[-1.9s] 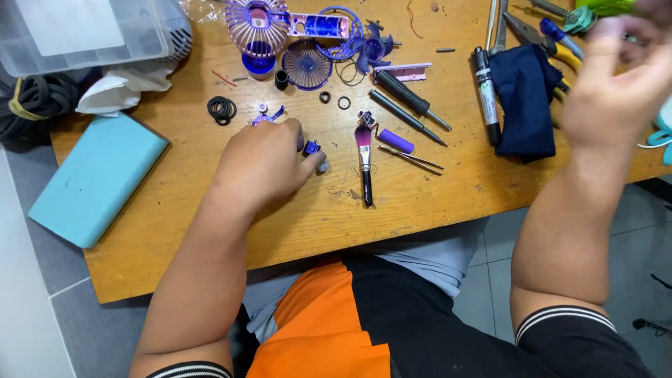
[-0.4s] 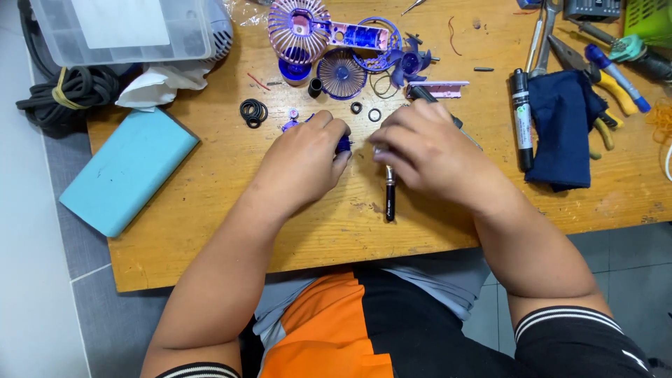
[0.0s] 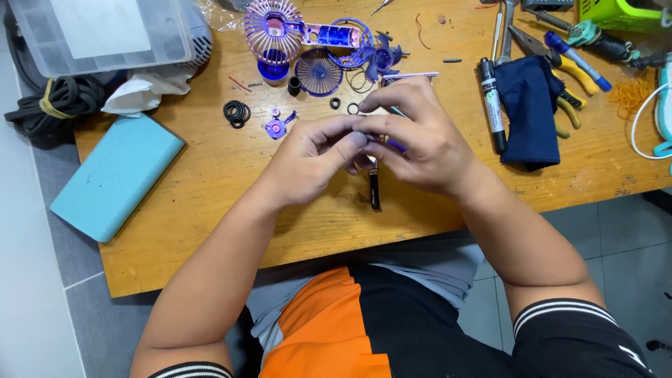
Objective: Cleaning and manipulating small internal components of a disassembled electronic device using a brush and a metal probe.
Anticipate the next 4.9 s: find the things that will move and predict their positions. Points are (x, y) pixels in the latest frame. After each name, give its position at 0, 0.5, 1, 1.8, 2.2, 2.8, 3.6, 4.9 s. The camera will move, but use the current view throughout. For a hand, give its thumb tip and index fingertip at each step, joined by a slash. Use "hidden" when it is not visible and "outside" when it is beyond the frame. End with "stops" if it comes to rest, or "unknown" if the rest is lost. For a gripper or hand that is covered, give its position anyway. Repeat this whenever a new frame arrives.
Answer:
black-handled brush with pink bristles: (374, 178) (370, 173) (410, 90) (419, 97) (429, 92) (415, 110) (413, 120) (412, 123)
small gray motor end cap: hidden (341, 104) (352, 104) (356, 117) (358, 113) (351, 112) (351, 116) (349, 120)
left hand: (364, 136)/(379, 121) (331, 99)/(348, 86) (355, 117)/(362, 99) (358, 127)/(355, 103) (358, 125)/(359, 100) (350, 120)/(357, 100) (347, 121)/(358, 106) (351, 118)/(361, 98)
right hand: (356, 146)/(353, 127) (370, 192)/(367, 181) (412, 95)/(415, 72) (414, 101)/(422, 88) (426, 96)/(435, 83) (408, 110)/(415, 103) (404, 124)/(413, 113) (404, 132)/(409, 120)

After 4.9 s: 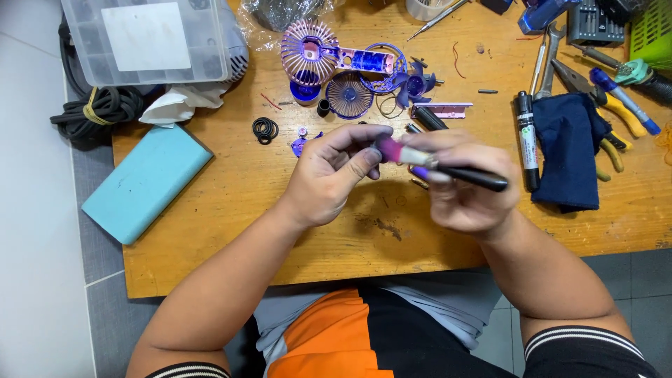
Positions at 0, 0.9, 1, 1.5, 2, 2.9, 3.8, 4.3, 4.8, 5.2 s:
black-handled brush with pink bristles: (441, 166) (430, 146) (442, 151) (461, 146) (430, 162) (424, 168) (380, 184) stops
small gray motor end cap: (375, 150) (369, 139) (371, 142) (378, 152) (378, 141) (350, 115) (386, 155) (391, 143) (398, 140) (405, 127)
small blue motor housing: (348, 159) (348, 159) (348, 159) (348, 159) (348, 159) (348, 159) (350, 154) (351, 152) (381, 143) (375, 139)
left hand: (377, 149)/(390, 130) (373, 147)/(374, 127) (376, 151)/(375, 131) (383, 159)/(385, 136) (376, 150)/(383, 129) (353, 129)/(362, 101) (380, 163)/(394, 149) (347, 161)/(347, 149) (380, 160)/(388, 132) (375, 157)/(382, 128)
right hand: (432, 174)/(439, 160) (427, 149)/(430, 135) (437, 156)/(438, 140) (454, 156)/(461, 141) (416, 173)/(429, 157) (411, 171)/(409, 159) (385, 154)/(384, 145) (393, 147)/(393, 135) (402, 142)/(399, 127) (408, 130)/(411, 114)

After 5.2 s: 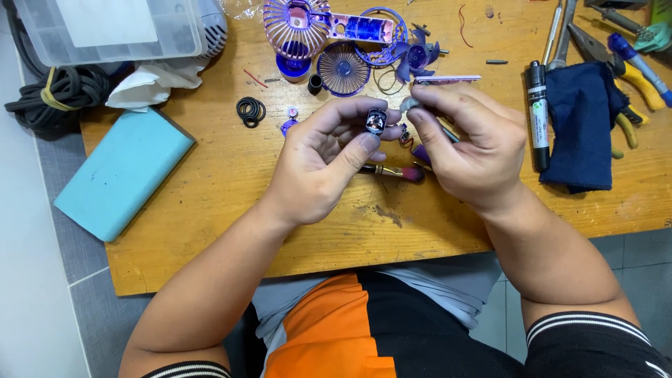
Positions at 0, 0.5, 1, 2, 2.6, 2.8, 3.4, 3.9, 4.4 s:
small gray motor end cap: (408, 105) (401, 110) (408, 123) (403, 133) (399, 140) (385, 145) (373, 143) (374, 139) (373, 133)
small blue motor housing: (376, 121) (373, 120) (380, 128) (387, 134) (388, 131) (382, 133) stops
left hand: (375, 141)/(383, 107) (373, 141)/(378, 105) (380, 146)/(385, 110) (382, 149)/(388, 117) (380, 145)/(391, 112) (393, 164)/(393, 115) (374, 146)/(395, 123) (368, 138)/(397, 126) (365, 131)/(400, 130)
right hand: (412, 109)/(415, 90) (409, 119)/(408, 103) (397, 138)/(420, 115) (394, 157)/(421, 122) (382, 158)/(406, 128) (384, 149)/(392, 133) (378, 167)/(402, 131) (376, 155)/(389, 117) (379, 155)/(385, 118)

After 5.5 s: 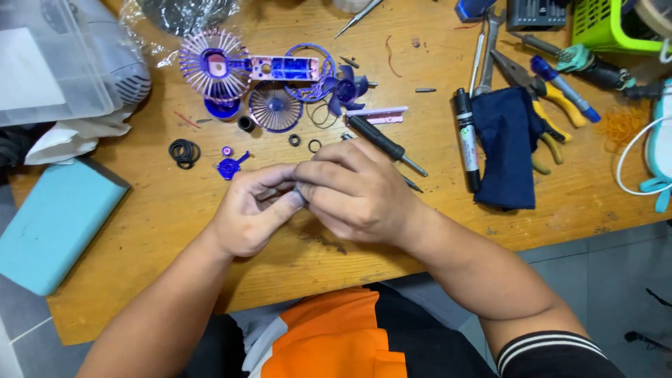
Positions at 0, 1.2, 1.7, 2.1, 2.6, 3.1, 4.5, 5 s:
small gray motor end cap: (300, 192) (275, 161) (274, 156) hidden hidden hidden (281, 171) (294, 171)
gray metal precision screwdriver: hidden (358, 144) (382, 140) (370, 132) (440, 96) (356, 180) (336, 155) (311, 174)
small screwdriver bit: (417, 189) hidden hidden (318, 195) (307, 181) (313, 188) (399, 105) (399, 105)
left hand: (300, 197)/(314, 172) (275, 168)/(282, 142) (274, 164)/(279, 136) (272, 191)/(294, 196) (302, 192)/(296, 210) (308, 193)/(304, 201) (284, 172)/(277, 146) (292, 174)/(288, 148)
right hand: (304, 193)/(304, 189) (369, 152)/(370, 149) (367, 145)/(376, 151) (378, 118)/(370, 129) (460, 84)/(438, 90) (327, 184)/(327, 191) (339, 161)/(330, 149) (322, 174)/(316, 165)

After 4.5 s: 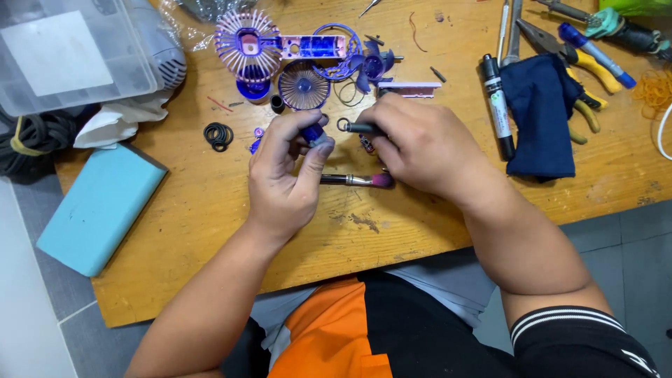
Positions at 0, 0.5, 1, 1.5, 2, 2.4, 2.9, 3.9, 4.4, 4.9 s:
small gray motor end cap: (322, 142) (334, 142) (272, 109) (269, 105) (279, 106) (275, 105) (313, 127) (333, 147) (333, 153) (333, 163)
small blue motor housing: (313, 132) (325, 136) (257, 100) (254, 96) (267, 97) (262, 96) (303, 118) (334, 135) (332, 142) (331, 151)
gray metal precision screwdriver: (373, 128) (349, 147) (309, 109) (305, 105) (303, 115) (303, 108) (346, 127) (444, 147) (444, 154) (427, 207)
small screwdriver bit: hidden hidden (401, 86) (399, 83) (401, 100) (405, 84) (386, 102) (342, 144) (344, 150) (343, 160)
left hand: (326, 143)/(319, 117) (332, 147)/(329, 118) (275, 113)/(255, 82) (271, 110)/(253, 81) (286, 111)/(271, 78) (282, 110)/(265, 78) (316, 134)/(305, 103) (336, 152)/(343, 118) (336, 158)/(341, 126) (336, 162)/(338, 130)
right hand: (375, 135)/(367, 123) (359, 149)/(353, 141) (410, 83)/(405, 77) (416, 81)/(410, 76) (419, 95)/(405, 93) (412, 82)/(407, 79) (372, 116)/(361, 107) (401, 154)/(396, 136) (400, 162)/(392, 141) (377, 206)/(382, 174)

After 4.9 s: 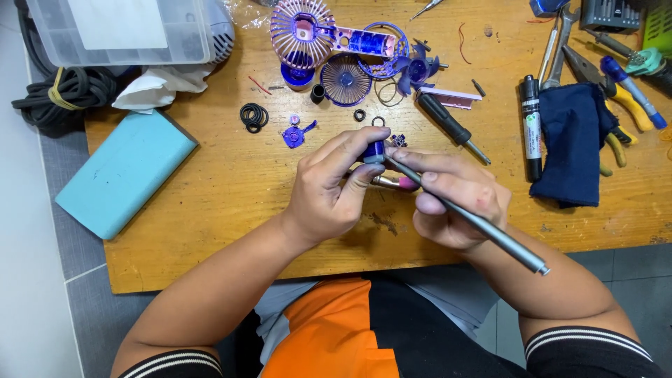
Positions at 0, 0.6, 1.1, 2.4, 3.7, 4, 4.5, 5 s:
small gray motor end cap: (374, 160) (376, 159) (379, 154) (385, 165) (360, 133) (361, 126) (367, 138) (371, 145)
small blue motor housing: (374, 148) (373, 148) (379, 142) (382, 152) (354, 124) (361, 126) (374, 128) (379, 136)
gray metal precision screwdriver: (469, 215) (437, 238) (496, 171) (485, 218) (495, 177) (481, 183) (487, 180) (486, 181)
small screwdriver bit: (390, 159) (389, 163) (394, 151) (399, 161) (399, 136) (390, 142) (391, 142) (388, 146)
left hand: (377, 159)/(384, 128) (378, 161)/(383, 129) (389, 162)/(396, 132) (386, 169)/(390, 132) (358, 132)/(357, 116) (359, 128)/(375, 111) (369, 143)/(380, 116) (369, 149)/(387, 124)
right hand: (419, 207)/(425, 177) (393, 221)/(402, 198) (456, 172)/(445, 153) (437, 216)/(436, 183) (460, 178)/(448, 149) (440, 184)/(427, 156) (449, 183)/(437, 158) (447, 186)/(438, 162)

